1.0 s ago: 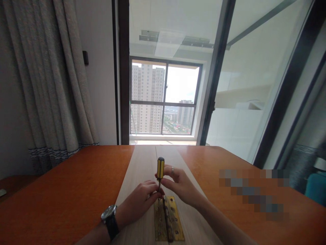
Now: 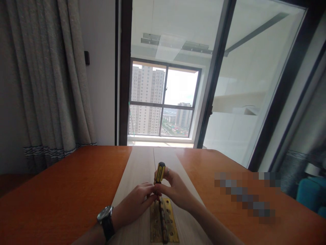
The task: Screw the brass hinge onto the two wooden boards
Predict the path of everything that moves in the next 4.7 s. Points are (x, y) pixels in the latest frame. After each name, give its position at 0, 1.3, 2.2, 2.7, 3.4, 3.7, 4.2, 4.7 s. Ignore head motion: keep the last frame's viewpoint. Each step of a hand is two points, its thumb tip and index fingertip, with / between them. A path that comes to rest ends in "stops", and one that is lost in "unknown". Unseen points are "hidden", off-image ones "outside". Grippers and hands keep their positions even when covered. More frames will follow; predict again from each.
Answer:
small metal screw: hidden hidden hidden hidden (157, 196) (157, 197) (153, 206) (152, 206)
left hand: (158, 196)/(162, 200) (158, 196)/(160, 203) (158, 195)/(160, 202) (157, 195)/(161, 200) (157, 195)/(160, 201) (153, 194)/(158, 200) (146, 190)/(154, 191) (149, 192)/(152, 193)

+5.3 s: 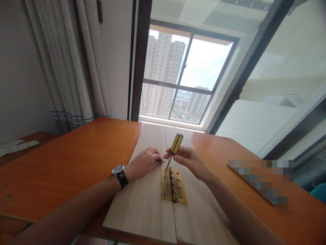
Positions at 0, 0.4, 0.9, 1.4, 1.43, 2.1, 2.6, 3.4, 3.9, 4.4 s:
right hand: (173, 157)/(167, 153) (169, 164)/(169, 157) (167, 159)/(172, 156) (176, 150)/(165, 151) (176, 150)/(165, 151) (168, 160)/(167, 157) (167, 159)/(169, 155) (170, 156)/(168, 159) (170, 156)/(169, 161) (172, 153)/(164, 158)

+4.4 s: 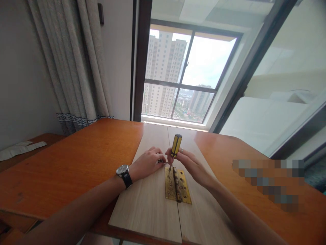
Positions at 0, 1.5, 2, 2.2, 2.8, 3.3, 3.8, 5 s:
yellow and black screwdriver: (175, 150) (179, 151) (179, 150) (175, 151) (177, 153) (179, 149) (187, 138) (187, 142)
small metal screw: (166, 163) (167, 164) (166, 165) (166, 165) (166, 164) (168, 160) (172, 167) (170, 172)
left hand: (165, 163)/(166, 165) (163, 164)/(165, 165) (163, 163)/(164, 165) (163, 163)/(165, 165) (163, 164)/(165, 164) (164, 158)/(165, 160) (170, 166)/(171, 169) (169, 176)/(170, 166)
right hand: (176, 152)/(168, 158) (171, 160)/(169, 155) (178, 156)/(171, 159) (175, 158)/(167, 161) (171, 163)/(170, 160) (173, 158)/(171, 155) (182, 145)/(180, 143) (183, 149)/(178, 144)

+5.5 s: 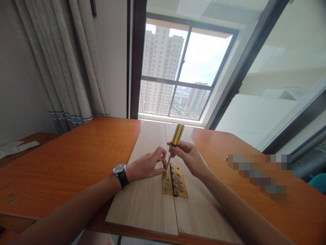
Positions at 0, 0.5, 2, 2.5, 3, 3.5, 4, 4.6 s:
left hand: (165, 172)/(165, 161) (166, 172)/(165, 161) (167, 169)/(168, 161) (170, 166)/(167, 169) (170, 165)/(165, 170) (170, 166)/(168, 170) stops
right hand: (173, 149)/(168, 146) (173, 148)/(168, 144) (170, 152)/(169, 149) (168, 153)/(169, 149) (175, 146)/(169, 140) (170, 151)/(172, 137) (174, 148)/(171, 137) (173, 150)/(174, 131)

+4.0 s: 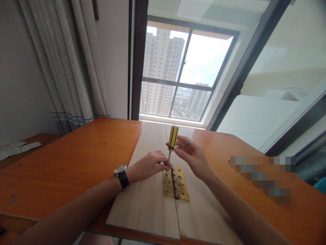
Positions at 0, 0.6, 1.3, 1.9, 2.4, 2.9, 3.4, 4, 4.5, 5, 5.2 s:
yellow and black screwdriver: (172, 143) (173, 144) (178, 145) (176, 145) (176, 145) (178, 146) (180, 148) stops
right hand: (175, 150)/(173, 139) (174, 152)/(175, 133) (173, 154)/(174, 134) (175, 152)/(173, 139) (172, 156)/(170, 142) (171, 158)/(171, 145) (175, 158)/(171, 143) (172, 159)/(170, 147) (169, 157)/(168, 149) (172, 158)/(168, 153) (171, 161)/(169, 153)

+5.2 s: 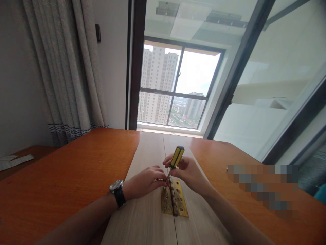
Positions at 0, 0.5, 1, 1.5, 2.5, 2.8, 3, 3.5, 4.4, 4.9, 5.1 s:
yellow and black screwdriver: (175, 161) (174, 158) (173, 159) (173, 157) (171, 156) (174, 158) (174, 159) (172, 158) (174, 156) (177, 159) (179, 161)
right hand: (168, 174)/(166, 166) (167, 170)/(166, 163) (170, 168)/(167, 160) (168, 166)/(170, 152) (170, 164)/(165, 153) (169, 169)/(165, 160) (168, 170)/(167, 164) (172, 164)/(165, 159) (178, 157)/(185, 132) (180, 157)/(183, 145) (178, 162)/(185, 147)

